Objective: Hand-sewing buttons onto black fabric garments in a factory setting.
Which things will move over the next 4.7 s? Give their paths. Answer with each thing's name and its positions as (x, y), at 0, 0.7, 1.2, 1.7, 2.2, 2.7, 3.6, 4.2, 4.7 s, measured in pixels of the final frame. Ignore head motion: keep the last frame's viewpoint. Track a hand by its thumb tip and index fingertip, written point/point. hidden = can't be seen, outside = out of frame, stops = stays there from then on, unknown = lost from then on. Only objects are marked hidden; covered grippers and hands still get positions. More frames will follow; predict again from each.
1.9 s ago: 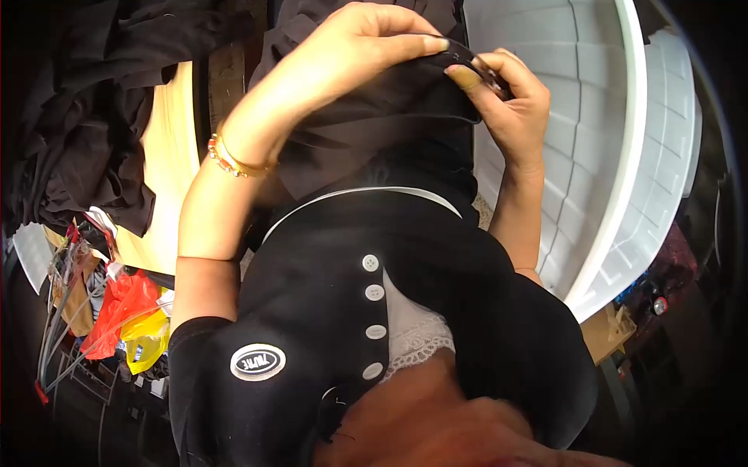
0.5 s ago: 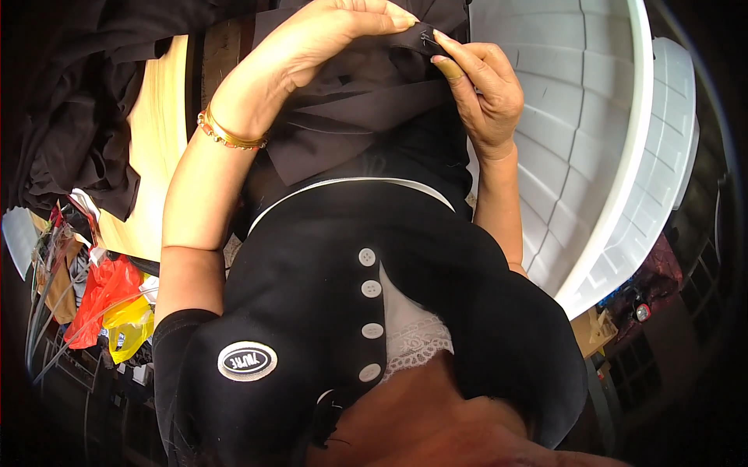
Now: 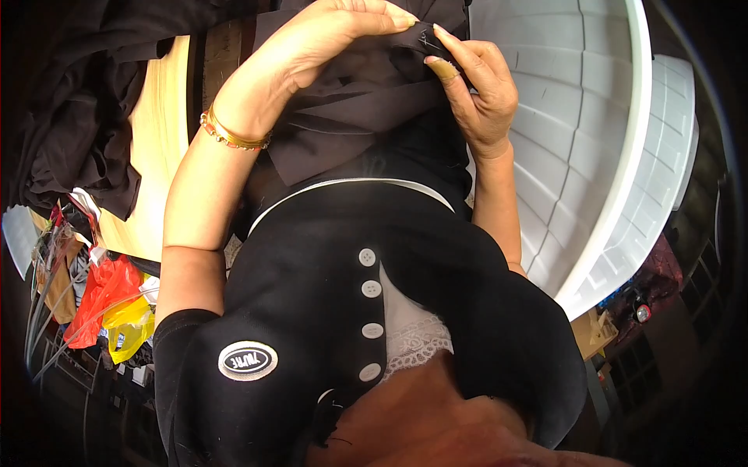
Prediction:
black thread snips: (456, 61) (512, 41) (498, 45) (496, 49) (449, 80) (457, 69) (459, 63) (473, 66) (504, 60)
black buttoned garment: (368, 88) outside (173, 10) (54, 109) (54, 109) (54, 109) (54, 109) hidden hidden
black buttoned garment: hidden (344, 116) (344, 116) (344, 116) (343, 120) (363, 80) (369, 92) (374, 92) (381, 85)
right hand: (425, 65)/(438, 33) (498, 45)/(511, 28) (485, 49)/(496, 32) (489, 56)/(496, 37) (427, 87)/(425, 82) (406, 84)/(418, 70) (436, 67)/(451, 35) (438, 62)/(450, 48) (476, 58)/(495, 36)

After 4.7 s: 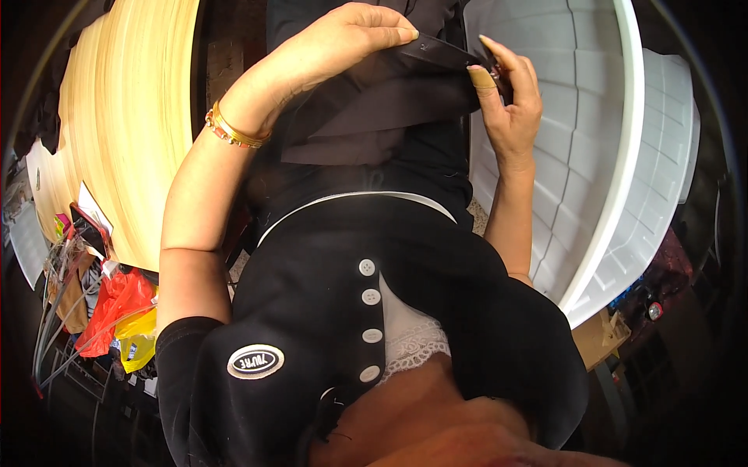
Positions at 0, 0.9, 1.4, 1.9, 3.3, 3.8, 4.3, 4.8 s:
black thread snips: (493, 68) (444, 53) (535, 75) (506, 74) (539, 104) (537, 117) (583, 99) (538, 102)
black buttoned garment: (380, 99) (361, 100) outside (71, 74) stops
black buttoned garment: hidden hidden hidden outside outside (534, 53) (510, 68) (511, 62)
right hand: (466, 68)/(482, 44) (433, 63)/(439, 39) (518, 65)/(533, 46) (489, 65)/(501, 50) (530, 108)/(540, 83) (501, 98)/(514, 95) (576, 105)/(586, 76) (505, 101)/(540, 72)

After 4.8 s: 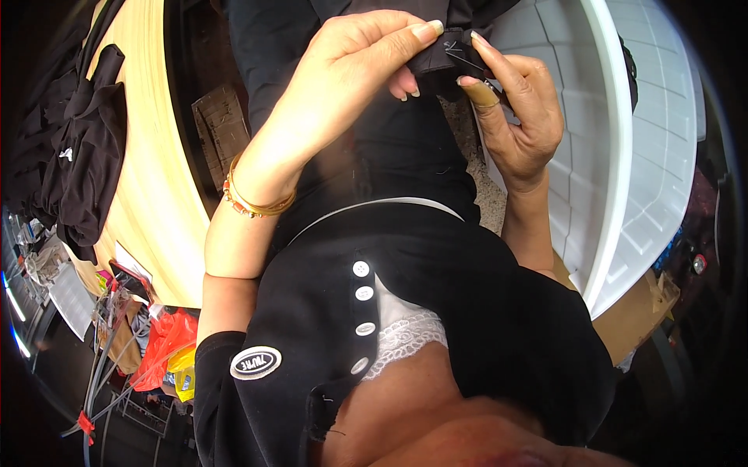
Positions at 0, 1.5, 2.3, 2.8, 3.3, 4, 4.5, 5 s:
black thread snips: (486, 75) (577, 80) (503, 61) (551, 59) (510, 45) (493, 74) (522, 29) (506, 61)
black buttoned garment: (456, 41) (493, 51) (469, 40) (221, 92) (100, 184) stops
left hand: (433, 34)/(448, 40) (462, 36)/(464, 46) (465, 37)/(470, 36) unknown
right hand: (454, 85)/(475, 42) (547, 76)/(551, 66) (483, 67)/(493, 37) (519, 56)/(539, 27) (487, 48)/(500, 20) (486, 82)/(493, 62) (497, 27)/(502, 0) (480, 48)/(524, 8)

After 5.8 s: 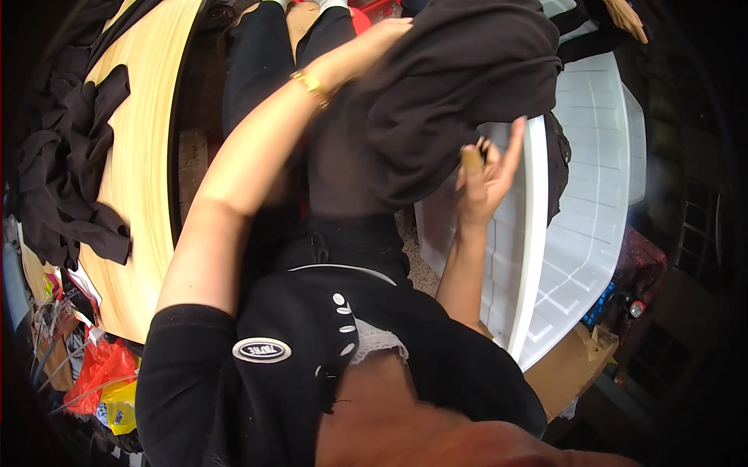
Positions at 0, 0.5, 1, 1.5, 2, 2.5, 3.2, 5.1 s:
black thread snips: (480, 152) (446, 169) (415, 185) (387, 200) (490, 184) (533, 159) (539, 161) (343, 135)
black buttoned garment: (432, 105) (354, 126) (313, 180) (334, 204) (409, 186) (385, 181) (417, 159) (307, 183)
left hand: (422, 37)/(437, 32) (244, 154)/(258, 37) (309, 133)/(281, 92) (322, 189)/(317, 125) (378, 193)/(410, 163) (320, 164)/(325, 100) (362, 214)/(361, 205) (292, 126)/(303, 104)
right hand: (463, 146)/(515, 119) (403, 43)/outside (385, 86)/(383, 79) (375, 204)/(374, 191) (483, 187)/(464, 188) (537, 171)/(528, 160) (532, 172)/(523, 165) (326, 144)/(325, 115)

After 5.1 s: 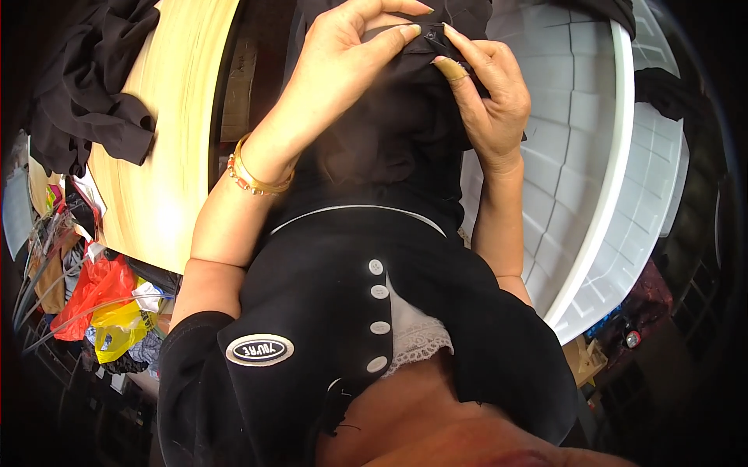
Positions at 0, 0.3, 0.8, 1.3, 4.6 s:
black thread snips: (460, 58) (463, 56) (470, 56) (548, 78) hidden
black buttoned garment: (397, 99) (397, 101) (406, 101) (423, 104) (370, 168)
left hand: (411, 28)/(427, 11) (416, 27)/(430, 11) (421, 30)/(432, 13) (440, 45)/(453, 48) (471, 3)/outside
right hand: (436, 63)/(448, 31) (441, 63)/(452, 31) (450, 61)/(460, 34) (515, 71)/(522, 64) unknown

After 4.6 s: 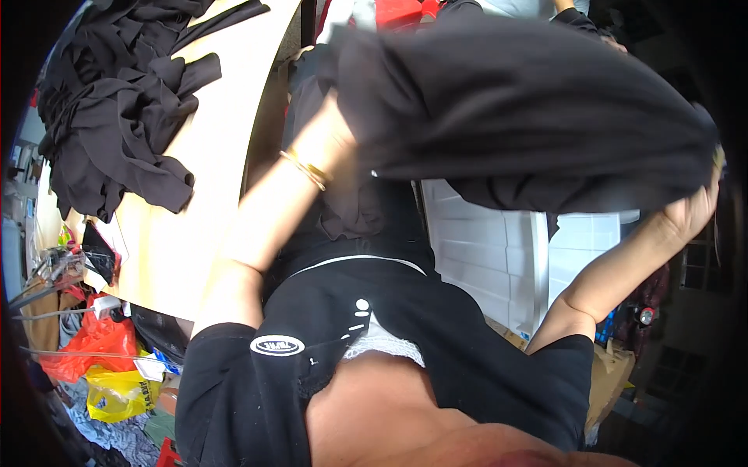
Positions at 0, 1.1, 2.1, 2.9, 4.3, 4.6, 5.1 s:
black thread snips: hidden hidden (478, 168) (496, 104) (463, 207) (440, 146) (312, 178)
bundle of black garments: (520, 123) (406, 137) (384, 81) (408, 79) (304, 173) (307, 168) (287, 167)
left hand: (395, 88)/(394, 76) (433, 186)/(443, 176) outside unknown
right hand: (709, 154)/(704, 127) (527, 62)/(500, 42) (459, 156)/(457, 157) (469, 98)/(469, 86) (454, 205)/(455, 200) (428, 149)/(429, 134) (316, 180)/(302, 168)

